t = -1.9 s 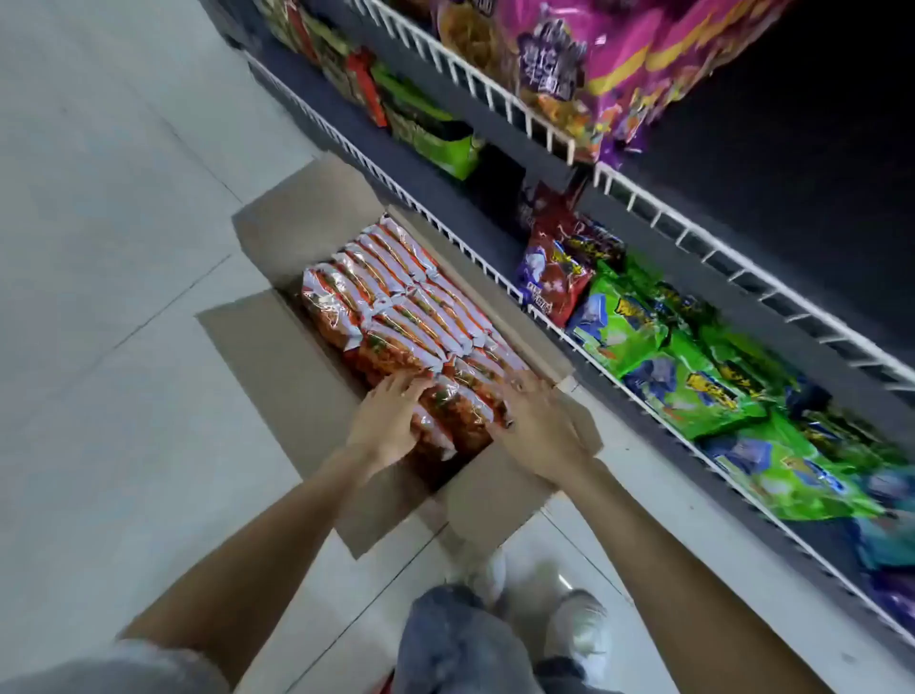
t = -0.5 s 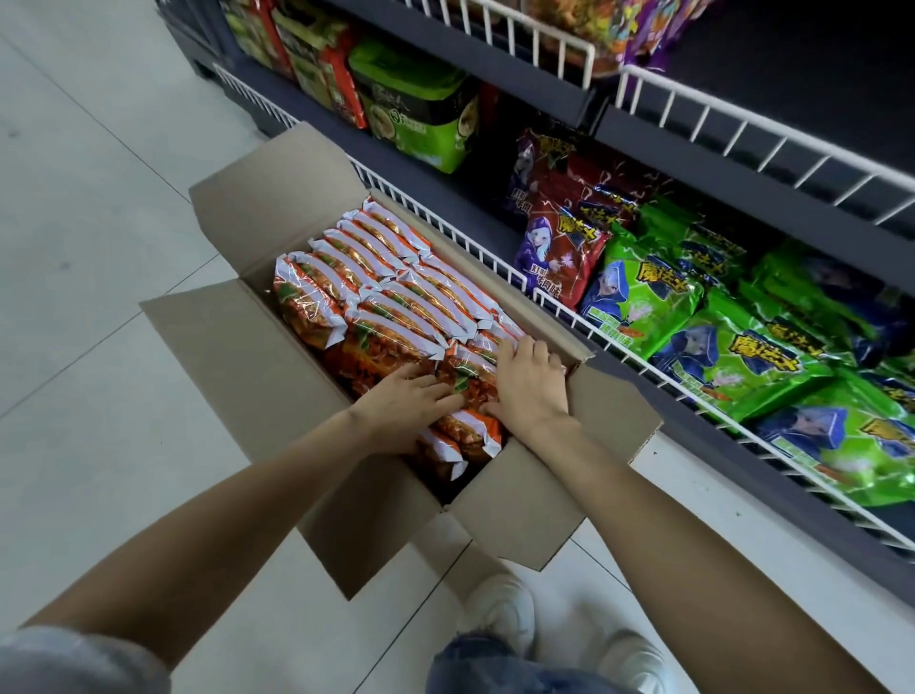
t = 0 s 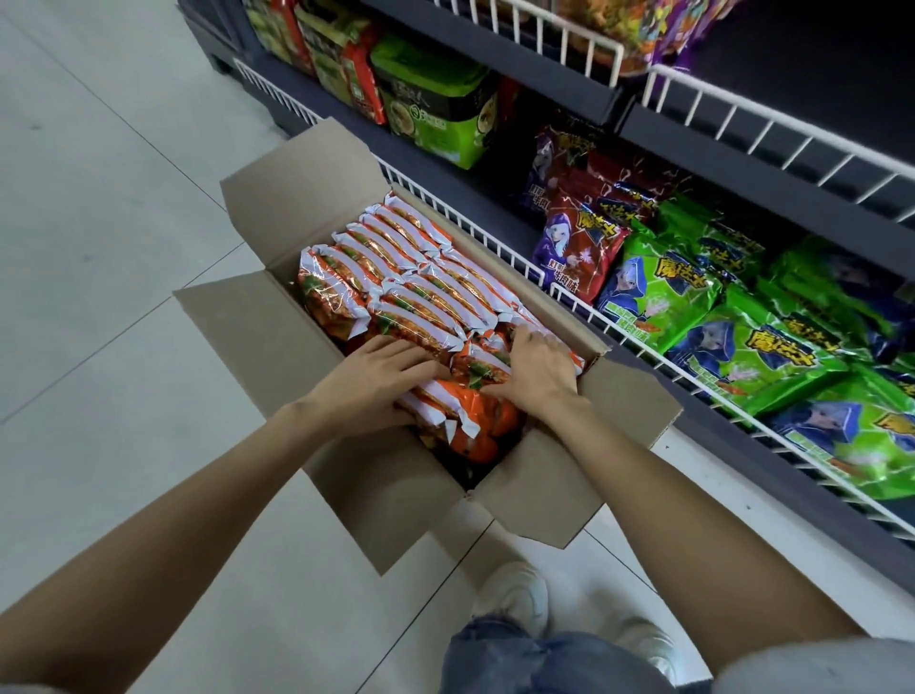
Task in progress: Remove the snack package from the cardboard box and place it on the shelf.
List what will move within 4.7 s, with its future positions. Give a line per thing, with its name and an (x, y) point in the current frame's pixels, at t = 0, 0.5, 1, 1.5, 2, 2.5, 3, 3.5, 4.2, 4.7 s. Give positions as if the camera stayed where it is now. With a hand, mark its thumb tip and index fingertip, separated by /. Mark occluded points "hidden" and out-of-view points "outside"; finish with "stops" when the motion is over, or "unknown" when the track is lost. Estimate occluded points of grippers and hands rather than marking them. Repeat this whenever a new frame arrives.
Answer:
bunch of orange noodle packets: (443, 409) (433, 393) (745, 168) outside outside outside outside stops
bunch of orange noodle packets: (500, 361) (516, 335) outside outside outside outside outside stops
bunch of orange noodle packets: (416, 323) (416, 323) (416, 323) (416, 323) (416, 323) (416, 323) (416, 323) (416, 323) (426, 344) (428, 347)
bunch of orange noodle packets: (476, 296) (476, 296) (476, 296) (476, 296) (476, 296) (476, 296) (476, 296) (476, 296) (514, 345) (525, 347)
left hand: (422, 423)/(445, 372) (408, 406)/(428, 349) (790, 103)/(623, 81) outside/(861, 24) outside outside outside (413, 350)/(420, 290) (418, 345)/(448, 299) (416, 351)/(448, 299)
right hand: (480, 388)/(518, 337) (514, 333)/(553, 285) outside outside outside outside outside (527, 345)/(523, 302) (520, 370)/(534, 330) (536, 330)/(546, 312)

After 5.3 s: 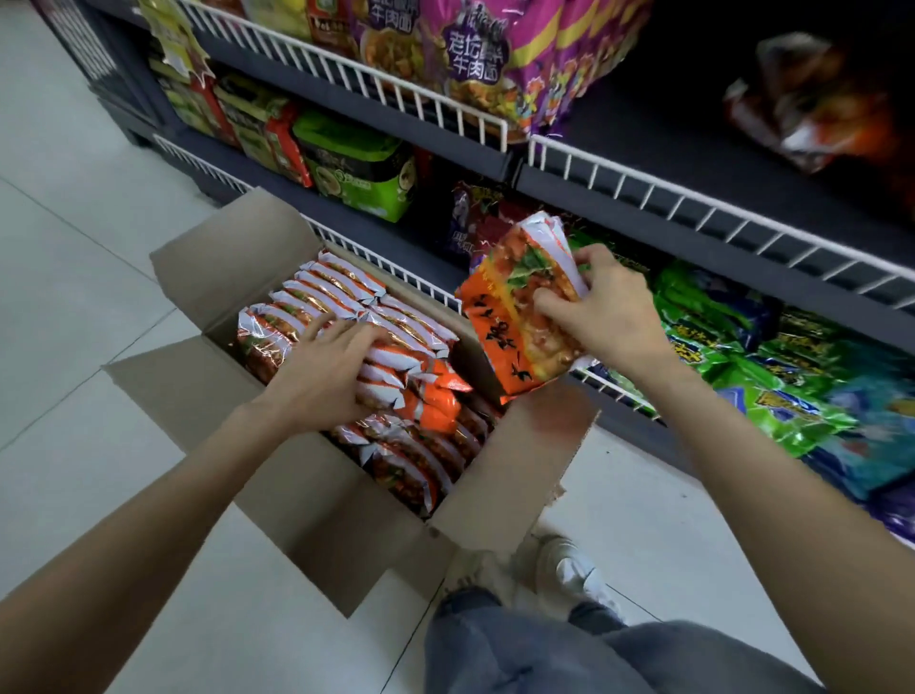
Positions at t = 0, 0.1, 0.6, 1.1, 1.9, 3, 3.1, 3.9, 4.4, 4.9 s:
bunch of orange noodle packets: (400, 384) (418, 364) (782, 236) outside outside outside outside stops
bunch of orange noodle packets: (525, 303) (590, 294) outside outside outside outside outside hidden hidden hidden
bunch of orange noodle packets: (412, 326) (412, 326) (412, 326) (412, 326) (412, 326) (412, 326) (412, 326) (412, 326) (374, 331) (382, 326)
left hand: (393, 408)/(382, 337) (430, 398)/(384, 315) (893, 216)/(703, 177) outside/(862, 131) outside outside outside (356, 380)/(342, 319) (355, 375)/(343, 317) (371, 363)/(360, 317)
right hand: (531, 288)/(562, 258) (606, 272)/(639, 244) outside outside outside outside outside (408, 362)/(426, 303) (379, 370)/(411, 307) (387, 359)/(407, 318)

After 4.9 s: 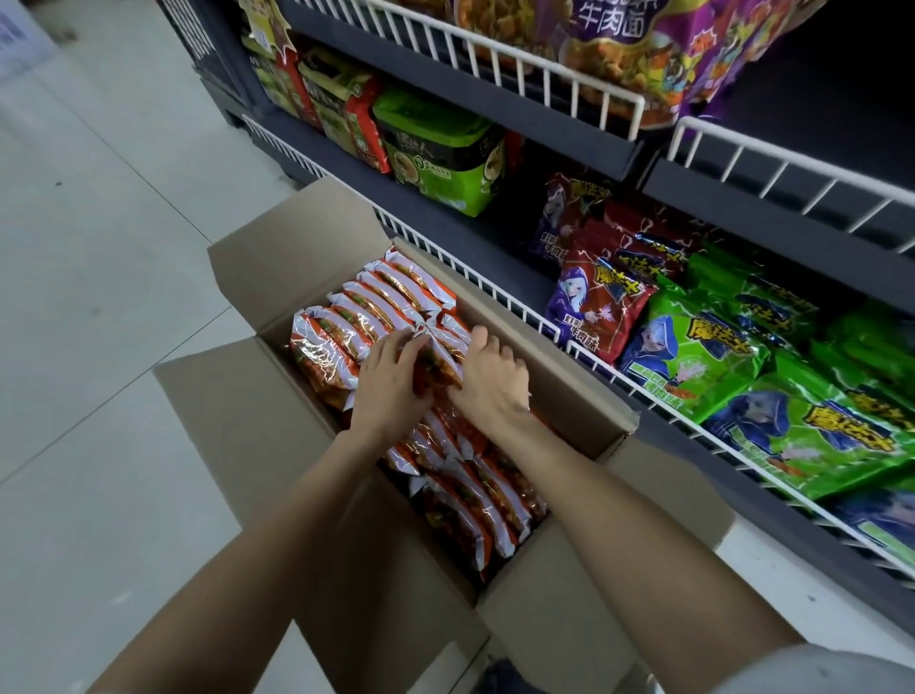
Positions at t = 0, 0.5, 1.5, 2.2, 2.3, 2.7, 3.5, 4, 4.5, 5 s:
bunch of orange noodle packets: (446, 358) (623, 394) hidden hidden outside stops
bunch of orange noodle packets: (333, 343) (333, 343) (333, 343) (333, 343) (333, 343) (333, 343) (349, 353) (340, 347) (336, 349) (411, 389)
left hand: (430, 388)/(423, 332) (608, 408)/(497, 302) unknown
right hand: (450, 384)/(477, 338) (656, 410)/(762, 326) unknown

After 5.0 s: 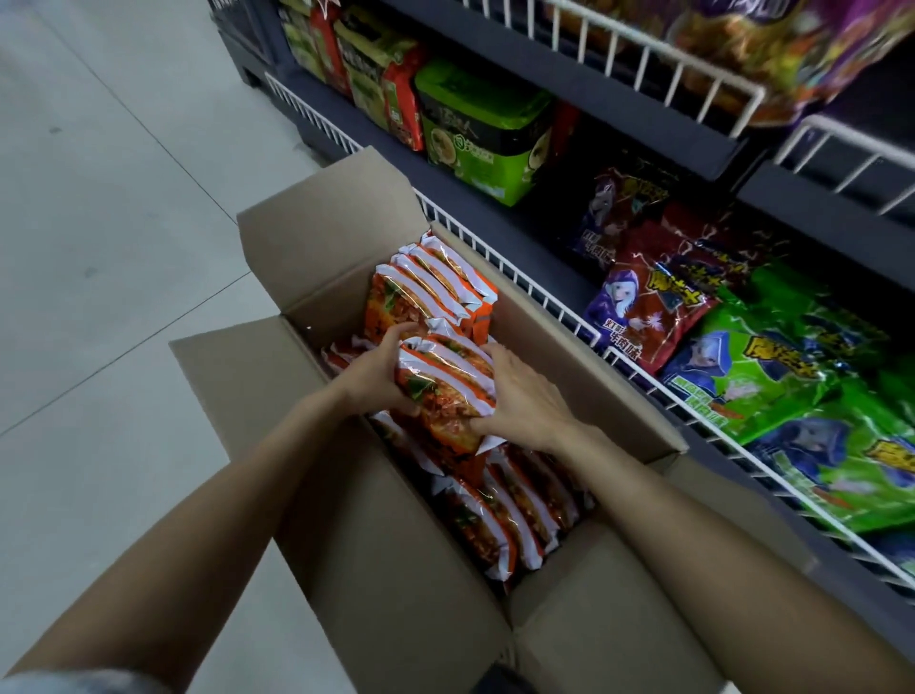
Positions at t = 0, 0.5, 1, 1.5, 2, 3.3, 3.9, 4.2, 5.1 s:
bunch of orange noodle packets: (446, 386) (708, 341) outside outside outside stops
bunch of orange noodle packets: (432, 291) (432, 291) (432, 291) (432, 291) (432, 291) (415, 291) (439, 304) (491, 320) hidden
left hand: (417, 413)/(416, 324) (633, 306)/(602, 284) outside outside outside (409, 298)/(370, 293) (395, 312)/(382, 319) (438, 317)/(429, 316) unknown
right hand: (464, 421)/(478, 347) (803, 407)/(838, 311) unknown

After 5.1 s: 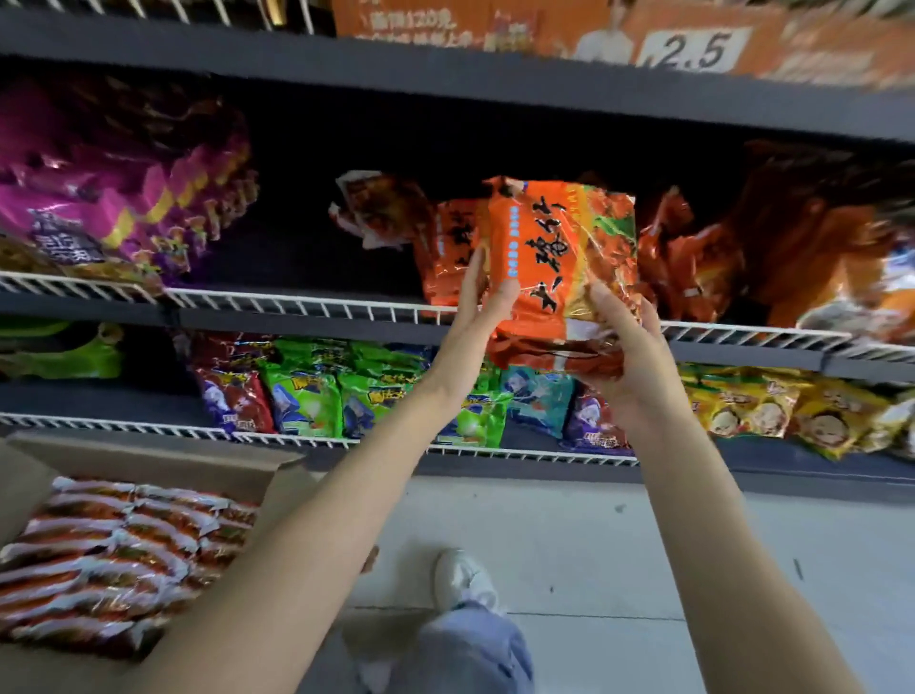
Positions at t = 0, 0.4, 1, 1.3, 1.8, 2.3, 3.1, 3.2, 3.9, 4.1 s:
bunch of orange noodle packets: (560, 269) (586, 224) (603, 218) (620, 228) (640, 224) (637, 237) (624, 248) (621, 248) (619, 258) (610, 261)
left hand: (531, 288)/(493, 244) (562, 283)/(508, 225) (590, 277)/(538, 229) (608, 265)/(583, 204) (685, 256)/(666, 190) (649, 292)/(629, 237) (641, 296)/(644, 258) (637, 294)/(644, 259) (599, 296)/(600, 260) (576, 306)/(579, 273)
right hand: (590, 290)/(603, 287) (599, 224)/(616, 241) (624, 224)/(657, 234) (638, 256)/(683, 208) (651, 281)/(707, 216) (678, 274)/(683, 214) (700, 208)/(718, 183) (686, 202)/(690, 190) (639, 291)/(658, 262) (631, 292)/(645, 269)

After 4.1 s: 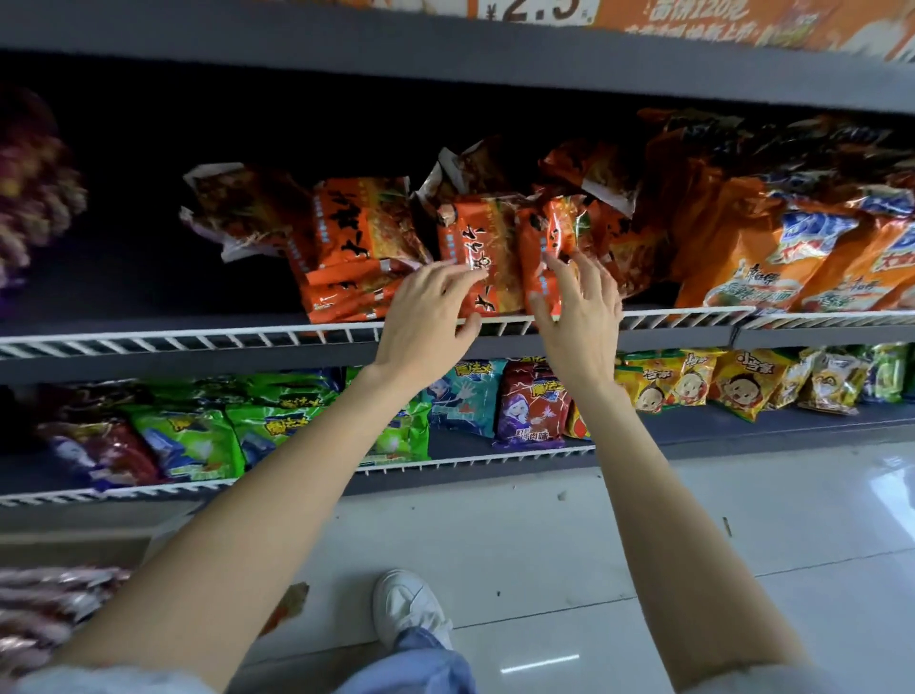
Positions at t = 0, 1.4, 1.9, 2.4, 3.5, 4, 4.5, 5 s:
bunch of orange noodle packets: hidden (107, 677) (110, 681) (95, 684) (40, 643) (29, 640) outside (215, 446)
left hand: (477, 309)/(478, 270) outside/(10, 653) outside/(28, 641) outside/(19, 650) outside/(4, 661) outside/(40, 659) outside outside
right hand: (537, 287)/(550, 258) outside/(74, 650) outside/(70, 659) outside/(43, 646) (25, 647)/outside (18, 653)/outside outside (183, 439)/(278, 345)

